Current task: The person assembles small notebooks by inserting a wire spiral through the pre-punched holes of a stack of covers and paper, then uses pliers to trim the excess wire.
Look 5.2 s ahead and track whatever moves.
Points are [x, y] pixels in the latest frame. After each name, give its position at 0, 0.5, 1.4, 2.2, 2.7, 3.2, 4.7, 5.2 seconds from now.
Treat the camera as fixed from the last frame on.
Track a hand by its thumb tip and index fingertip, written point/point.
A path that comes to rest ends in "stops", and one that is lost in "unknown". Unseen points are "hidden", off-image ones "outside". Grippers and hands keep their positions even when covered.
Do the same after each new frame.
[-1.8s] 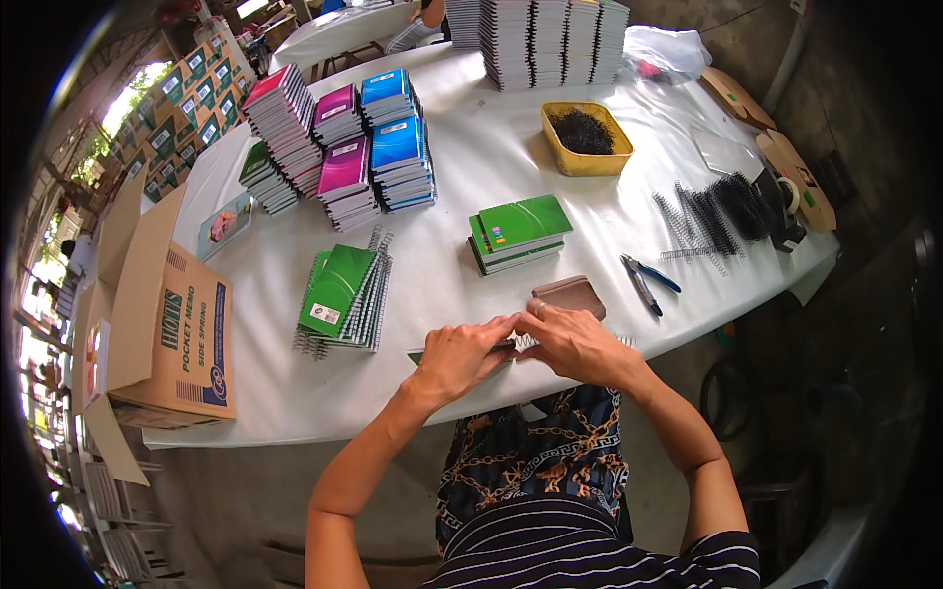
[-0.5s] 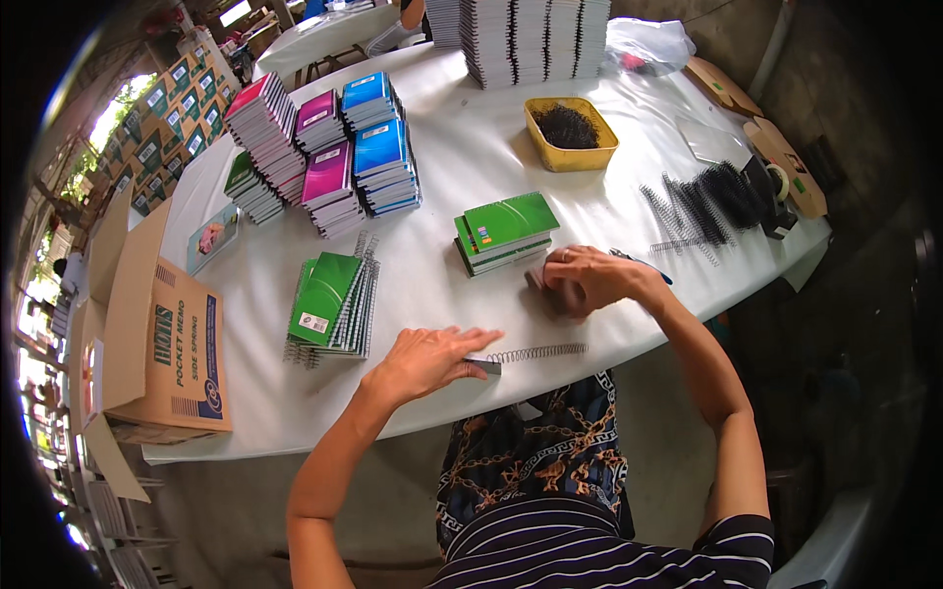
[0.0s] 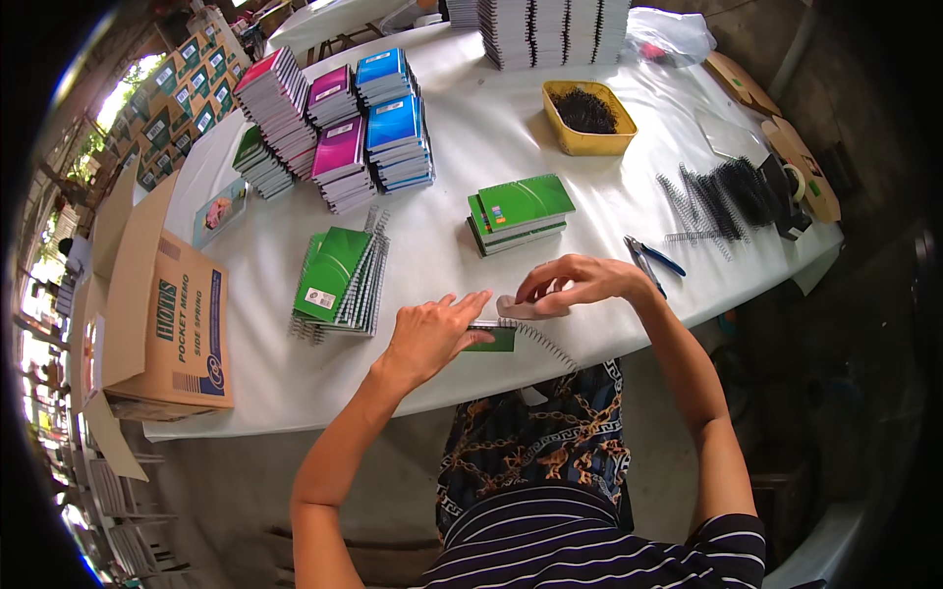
brown rubber pad: [530, 306] [530, 307] [508, 293] [498, 290] [490, 300] [534, 264] [541, 272] [541, 272]
blue-handled pliers: [648, 261] [648, 261] [648, 261] [648, 261] [648, 261] [648, 261] [569, 281] [635, 255]
green notebook: [474, 337] [473, 332] [472, 328] [482, 325] [491, 331] [491, 331] [415, 249] [267, 222]
black wire spiral: [533, 334] [535, 334] [526, 318] [520, 308] [507, 324] [503, 313] [436, 246] [252, 215]
left hand: [488, 341]/[487, 291] [489, 340]/[483, 290] [469, 334]/[455, 263] [467, 325]/[441, 267] [466, 327]/[448, 273] [454, 322]/[461, 294] [408, 290]/[404, 241] [248, 238]/[252, 217]
right hand: [545, 306]/[525, 304] [537, 306]/[513, 304] [511, 279]/[498, 281] [513, 274]/[493, 277] [495, 291]/[487, 296] [530, 289]/[530, 259] [572, 293]/[562, 279] [388, 259]/[382, 229]

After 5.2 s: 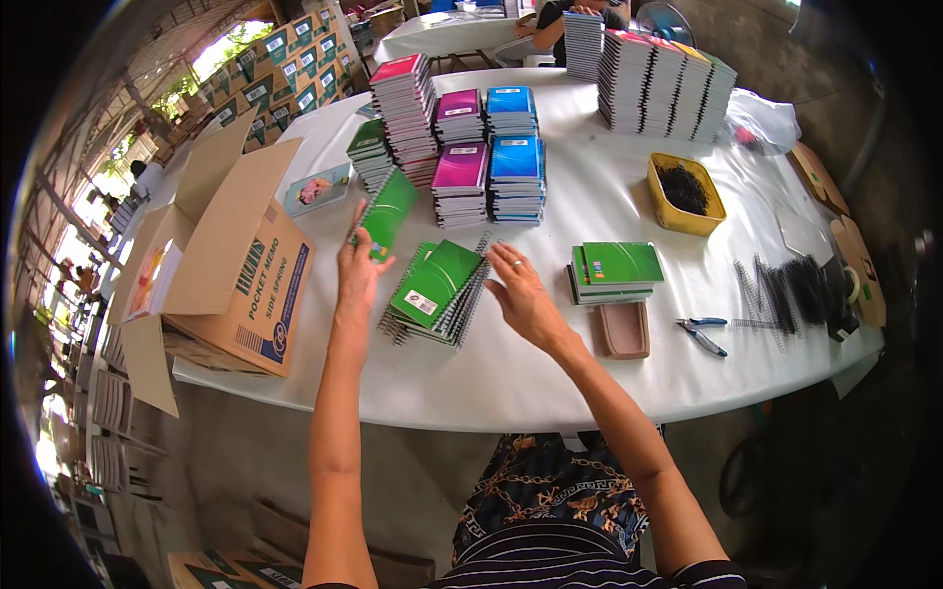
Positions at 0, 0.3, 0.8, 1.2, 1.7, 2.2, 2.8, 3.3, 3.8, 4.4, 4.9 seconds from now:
green notebook: [385, 215] [415, 225] [428, 232] [419, 289] [428, 276] stops
green notebook: [622, 262] [622, 262] [622, 262] [622, 262] [639, 257] [560, 370] [565, 364] [568, 367] [568, 361] stops
black wire spiral: [368, 203] [406, 211] [433, 229] [459, 289] [461, 285] stops
black wire spiral: hidden hidden hidden hidden hidden hidden hidden [740, 278] [744, 266] [629, 354] [631, 356]
left hand: [363, 223]/[367, 205] [388, 237]/[400, 215] [385, 234]/[395, 195] [423, 278]/[414, 235] [488, 276]/[471, 212] [563, 381]/[519, 298] [582, 368]/[600, 323] [582, 372]/[596, 326] [586, 362]/[599, 317] stops
right hand: [493, 284]/[494, 255] [470, 280]/[460, 254] [467, 257]/[466, 221] [577, 255]/[583, 240] [656, 257]/[671, 257] [566, 381]/[575, 369] [738, 303]/[745, 305] [738, 287]/[747, 288] [755, 268]/[751, 259] [626, 354]/[616, 343] [625, 357]/[617, 350]

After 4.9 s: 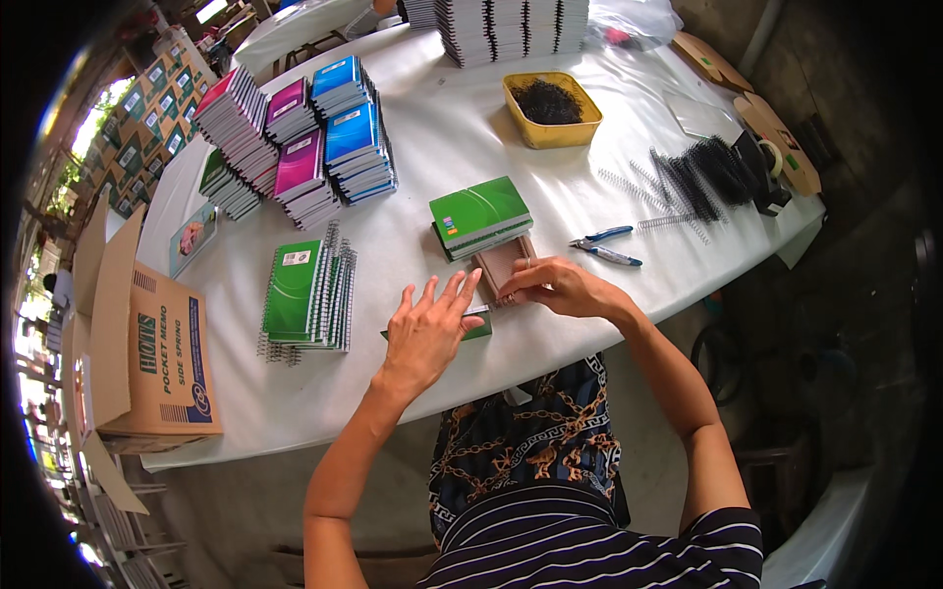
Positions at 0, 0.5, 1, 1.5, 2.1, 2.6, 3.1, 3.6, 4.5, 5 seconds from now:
brown rubber pad: [505, 267] [505, 267] [508, 274] [513, 295] [491, 304] [478, 296] [464, 311] [460, 298] [510, 278] [510, 278]
green notebook: [445, 327] [442, 332] [446, 353] [443, 356] [448, 339] [445, 335] [450, 341] [451, 341] [433, 350] [421, 305]
black wire spiral: [523, 299] [542, 293] [523, 351] [523, 348] [522, 330] [486, 317] [472, 332] [464, 330] [466, 332] [434, 312]
left hand: [476, 321]/[476, 269] [478, 332]/[486, 284] [490, 370]/[503, 332] [465, 364]/[467, 298] [460, 349]/[451, 291] [441, 340]/[401, 261] [438, 339]/[395, 273] [425, 340]/[407, 284] [415, 355]/[426, 314] [436, 350]/[413, 299]
right hand: [515, 302]/[505, 298] [504, 318]/[503, 302] [531, 284]/[517, 262] [535, 316]/[510, 295] [532, 300]/[498, 300] [500, 302]/[481, 302] [483, 311]/[468, 300] [479, 302]/[469, 294] [441, 346]/[430, 338] [613, 265]/[609, 228]

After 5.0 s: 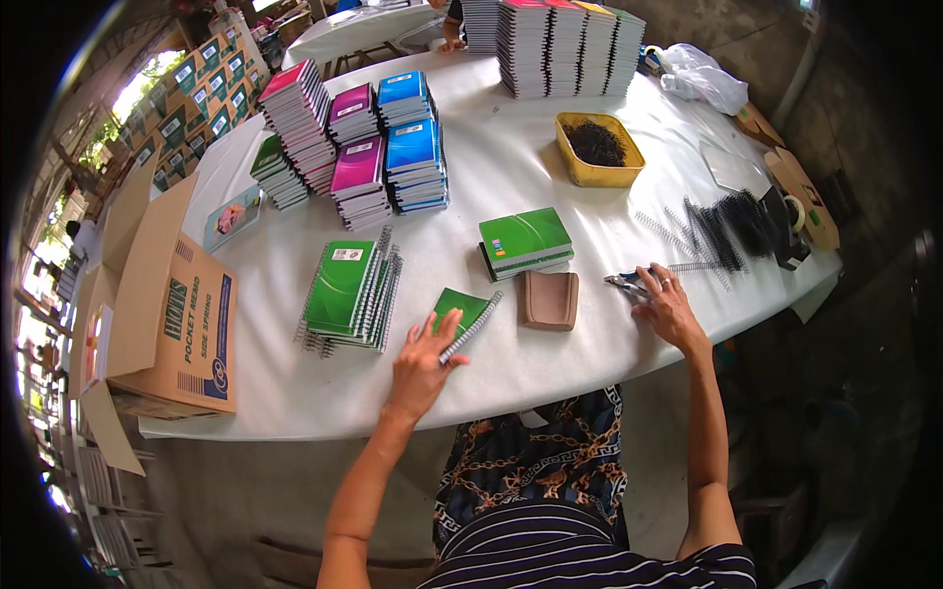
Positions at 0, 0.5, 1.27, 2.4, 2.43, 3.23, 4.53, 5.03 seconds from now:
blue-handled pliers: [631, 284] [593, 299] [503, 346] [646, 288] stops
green notebook: [461, 318] [461, 298] [461, 284] [336, 283] stops
green notebook: [525, 236] [525, 236] [525, 236] [499, 276] [493, 300] [477, 349] stops
black wire spiral: [471, 327] [469, 295] [475, 286] [311, 287] stops
black wire spiral: hidden hidden hidden hidden hidden hidden [557, 324] [576, 329]
left hand: [470, 362]/[455, 311] [472, 325]/[454, 284] [469, 316]/[453, 269] [465, 310]/[400, 253] [461, 309]/[396, 256] [519, 349]/[517, 298] [520, 343]/[521, 295] [513, 347]/[514, 299]
right hand: [640, 304]/[641, 269] [587, 313]/[590, 290] [522, 338]/[521, 347] [539, 271]/[555, 266] [531, 291]/[548, 284] [694, 245]/[686, 238] [544, 328]/[537, 322] [532, 331]/[529, 315]

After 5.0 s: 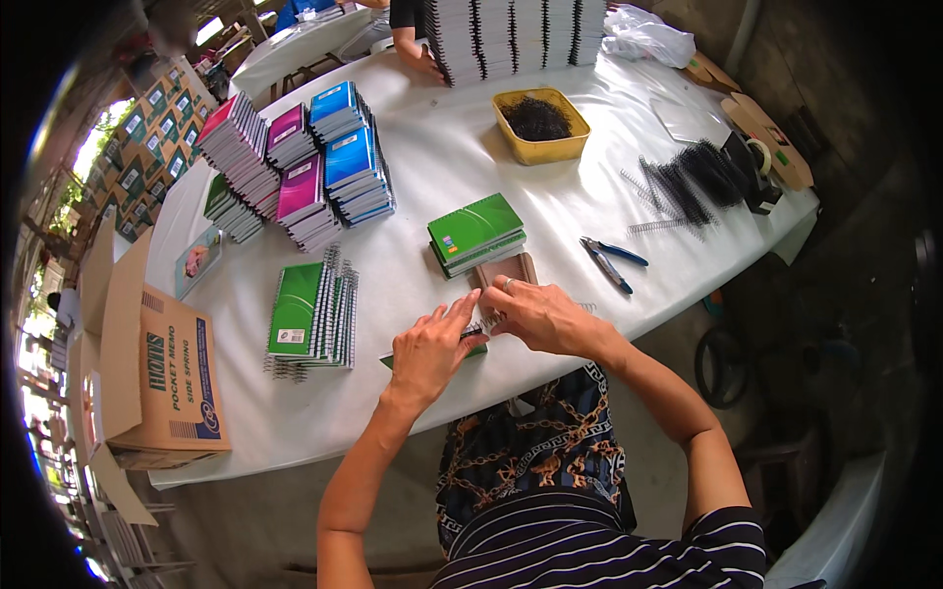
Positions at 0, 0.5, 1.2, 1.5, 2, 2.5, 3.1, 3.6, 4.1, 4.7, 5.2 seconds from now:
brown rubber pad: [507, 274] [507, 274] [505, 287] [503, 286] [502, 287] [510, 300] [495, 317] [493, 292] [488, 303] [478, 311] [493, 295]
green notebook: [439, 350] [435, 358] [441, 357] [432, 356] [440, 355] [453, 357] [447, 340] [456, 332] [464, 340] [471, 342] [458, 343]
black wire spiral: [538, 314] [530, 322] [523, 330] [528, 345] [526, 338] [530, 347] [527, 329] [517, 316] [505, 322] [490, 333] [483, 335]
left hand: [479, 342]/[471, 293] [486, 361]/[482, 319] [461, 359]/[459, 306] [454, 374]/[459, 334] [458, 363]/[459, 318] [461, 364]/[458, 311] [464, 350]/[450, 305] [458, 333]/[430, 261] [455, 335]/[409, 279] [453, 345]/[408, 288] [434, 347]/[440, 304]
right hand: [493, 323]/[487, 308] [492, 334]/[493, 325] [524, 325]/[514, 273] [518, 325]/[516, 276] [518, 326]/[515, 276] [519, 301]/[504, 295] [501, 314]/[492, 309] [507, 277]/[491, 286] [491, 295]/[488, 293] [476, 313]/[474, 312] [459, 353]/[456, 332]

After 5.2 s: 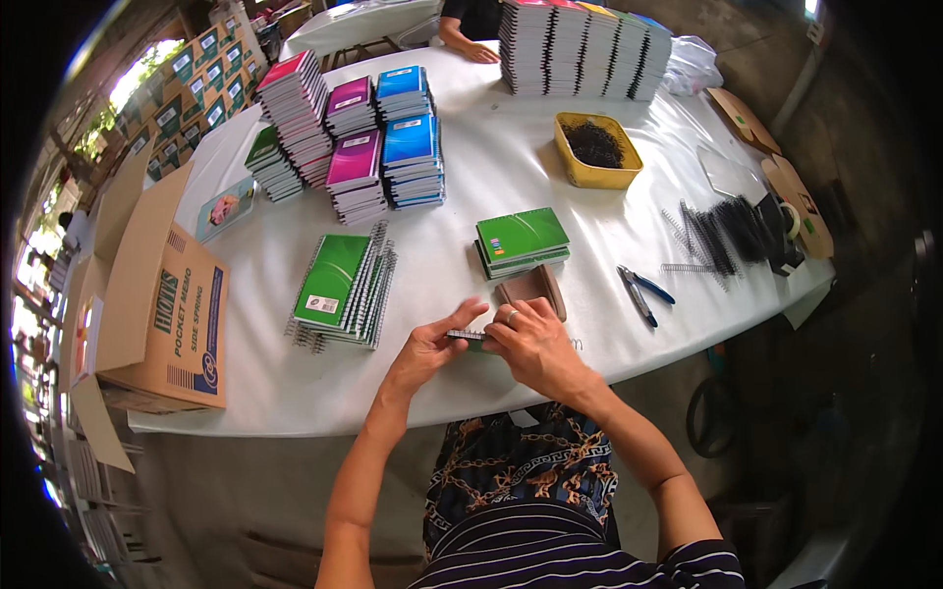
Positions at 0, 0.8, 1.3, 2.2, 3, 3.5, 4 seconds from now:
blue-handled pliers: [641, 290] [633, 287] [521, 365] [610, 270] [645, 287] stops
green notebook: [491, 343] [486, 308] [488, 314] [350, 241] [327, 285] [329, 270] [329, 270]
green notebook: [522, 236] [522, 236] [522, 236] [522, 236] [522, 236] [534, 229] [472, 335]
black wire spiral: [513, 340] [480, 300] [495, 312] [366, 243] [363, 281] [355, 275] [355, 275]
left hand: [467, 343]/[477, 302] [448, 336]/[445, 287] [489, 341]/[480, 301] [363, 274]/[349, 225] [322, 284]/[309, 248] [340, 256]/[321, 204] [458, 336]/[422, 267]
right hand: [488, 353]/[489, 332] [633, 299]/[644, 275] [518, 382]/[525, 350] [609, 280]/[611, 268] [374, 304]/[363, 273] [553, 224]/[567, 231] [510, 341]/[522, 335]

